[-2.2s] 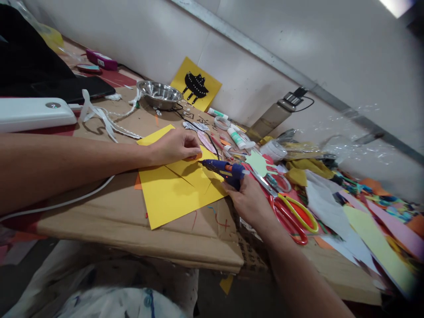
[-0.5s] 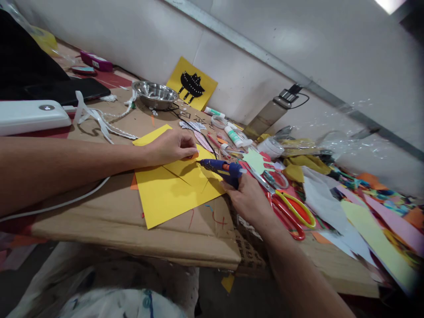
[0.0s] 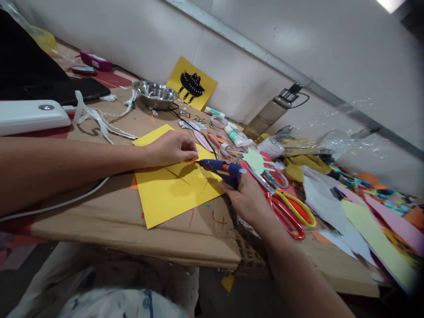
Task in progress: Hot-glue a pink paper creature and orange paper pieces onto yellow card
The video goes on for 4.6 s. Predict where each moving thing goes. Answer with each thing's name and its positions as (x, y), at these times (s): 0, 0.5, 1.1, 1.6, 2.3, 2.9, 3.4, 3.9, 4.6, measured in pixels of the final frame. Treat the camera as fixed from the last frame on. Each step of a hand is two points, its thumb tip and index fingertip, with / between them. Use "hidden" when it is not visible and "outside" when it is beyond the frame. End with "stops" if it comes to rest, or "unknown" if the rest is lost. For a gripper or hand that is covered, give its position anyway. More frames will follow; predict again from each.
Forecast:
right hand: (219, 181)/(216, 174) (220, 181)/(216, 172) (217, 182)/(214, 175) (220, 184)/(218, 181) (223, 187)/(220, 182) (223, 184)/(220, 176) (222, 184)/(219, 178) stops

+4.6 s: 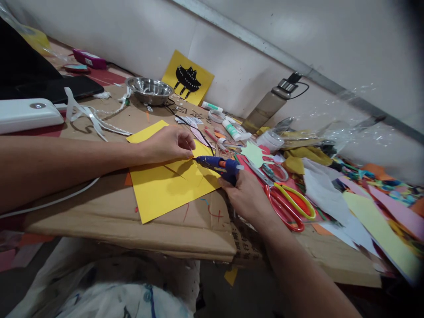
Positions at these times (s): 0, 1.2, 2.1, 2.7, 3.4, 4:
small yellow card: (183, 162) (185, 168) (185, 171) (183, 164) stops
left hand: (194, 156)/(192, 153) (192, 160)/(192, 162) stops
right hand: (219, 178)/(216, 175) (223, 182)/(222, 180) (224, 182)/(223, 182) (220, 179)/(216, 173) (221, 181)/(220, 178) (222, 181)/(218, 176)

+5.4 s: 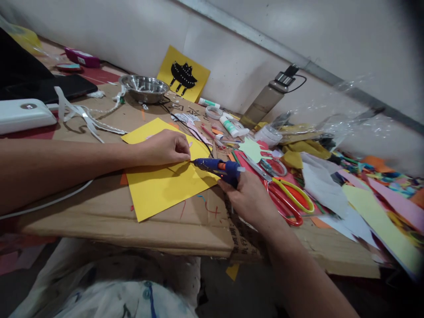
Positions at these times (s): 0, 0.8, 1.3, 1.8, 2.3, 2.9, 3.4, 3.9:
left hand: (189, 158)/(188, 161) (189, 158)/(188, 161) (189, 158)/(189, 161) (179, 155)/(188, 162) (176, 157)/(189, 162) stops

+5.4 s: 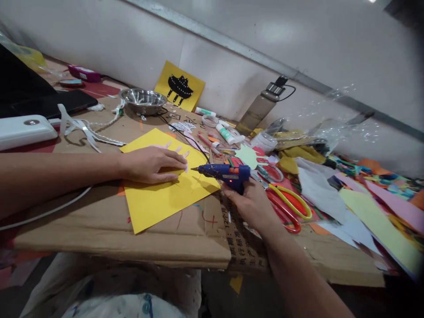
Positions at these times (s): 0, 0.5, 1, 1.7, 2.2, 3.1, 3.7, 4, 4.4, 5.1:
blue hot glue gun: (229, 174) (235, 164) (238, 161) (240, 159) (243, 156) (237, 138) (231, 140) (227, 143) stops
small yellow card: (180, 175) (181, 171) (180, 167) (181, 174) (180, 169) (177, 164) (175, 163) (175, 163) (175, 164) (179, 172)
large yellow card sheet: (158, 193) (158, 193) (158, 193) (158, 193) (158, 193) (153, 188) (149, 188) stops
pink paper creature: (178, 153) (179, 156) (177, 157) (178, 156) (177, 159) (176, 158) (175, 158) (176, 158) (176, 160) (179, 168)
left hand: (177, 177)/(187, 172) (177, 179)/(185, 168) (182, 163)/(187, 146) (180, 185)/(191, 166) (171, 163)/(181, 149) (165, 171)/(180, 162) (164, 141)/(161, 132) (163, 142)/(156, 136) (168, 134)/(158, 130) (178, 136)/(168, 135)
right hand: (222, 184)/(219, 176) (223, 175)/(225, 171) (224, 172)/(226, 169) (226, 170)/(228, 171) (228, 167)/(235, 169) (222, 147)/(224, 147) (216, 150)/(220, 150) (212, 153)/(216, 154) stops

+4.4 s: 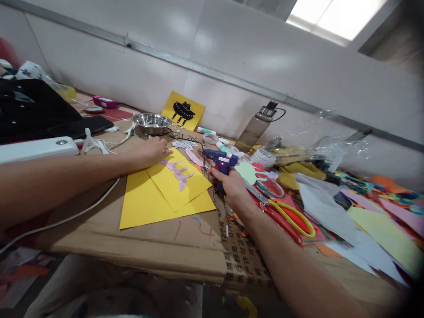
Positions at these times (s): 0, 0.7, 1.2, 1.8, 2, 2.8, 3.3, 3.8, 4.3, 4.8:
blue hot glue gun: (221, 162) (223, 161) (224, 161) (246, 153) (253, 152) (229, 167) (216, 175) (211, 178) (211, 177) (212, 173)
small yellow card: (178, 178) (181, 186) (180, 190) (153, 188) (160, 191) (168, 184) stops
pink paper creature: (178, 175) (181, 182) (181, 184) (161, 178) (165, 185) (169, 177) (172, 181) stops
left hand: (172, 151)/(164, 148) (181, 153)/(172, 152) (185, 154)/(177, 151) (197, 162)/(202, 162) (199, 166)/(207, 165) (175, 170)/(183, 166) (175, 178)/(183, 179) (176, 178)/(183, 180) (176, 180)/(186, 179) (176, 181)/(187, 178)
right hand: (209, 169)/(214, 168) (210, 167)/(215, 167) (210, 167)/(217, 167) (230, 156)/(233, 158) (236, 156)/(239, 158) unknown

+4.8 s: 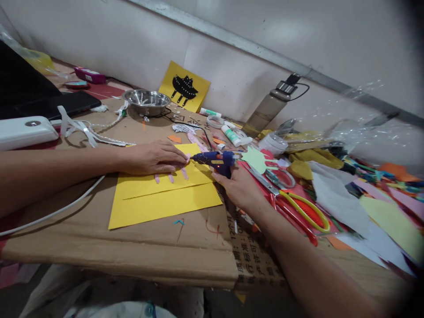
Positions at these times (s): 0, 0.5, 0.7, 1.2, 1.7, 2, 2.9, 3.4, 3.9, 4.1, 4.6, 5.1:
blue hot glue gun: (217, 161) (217, 159) (217, 158) (218, 162) (219, 158) (219, 161) (218, 163) (219, 162) (219, 158) (220, 159) (221, 160) (230, 157)
right hand: (211, 172)/(210, 163) (211, 171)/(211, 164) (211, 170)/(210, 167) (211, 175)/(210, 166) (212, 170)/(212, 166) (214, 173)/(214, 168) (213, 177)/(212, 167) (213, 176)/(213, 168) (213, 170)/(213, 166) (214, 171)/(214, 167) (215, 172)/(215, 168) (221, 170)/(221, 164)

